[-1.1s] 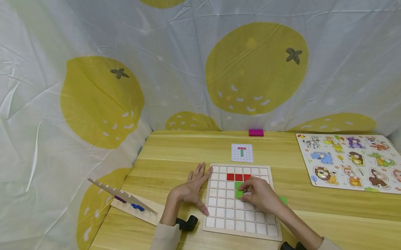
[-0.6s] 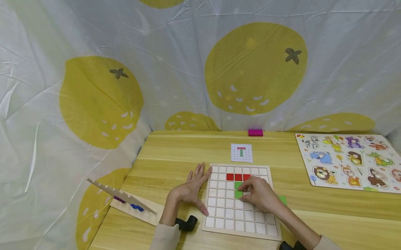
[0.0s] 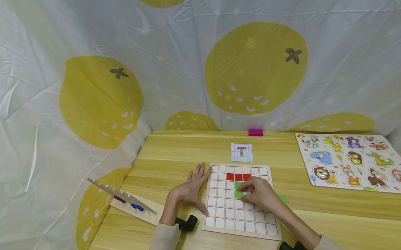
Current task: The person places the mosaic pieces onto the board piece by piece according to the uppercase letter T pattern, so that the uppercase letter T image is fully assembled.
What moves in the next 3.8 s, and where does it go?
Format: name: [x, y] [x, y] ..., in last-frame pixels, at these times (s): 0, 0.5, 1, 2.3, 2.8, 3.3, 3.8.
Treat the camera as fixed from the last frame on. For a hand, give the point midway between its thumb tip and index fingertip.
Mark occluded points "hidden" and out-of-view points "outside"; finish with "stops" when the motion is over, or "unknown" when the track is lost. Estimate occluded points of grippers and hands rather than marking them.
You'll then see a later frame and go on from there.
green square mosaic tile: [283, 200] [283, 200] [283, 200] [281, 200] [282, 200] [271, 194] [243, 201]
right hand: [235, 197] [253, 190] [279, 199] [277, 203] [277, 203] [266, 197] [237, 205]

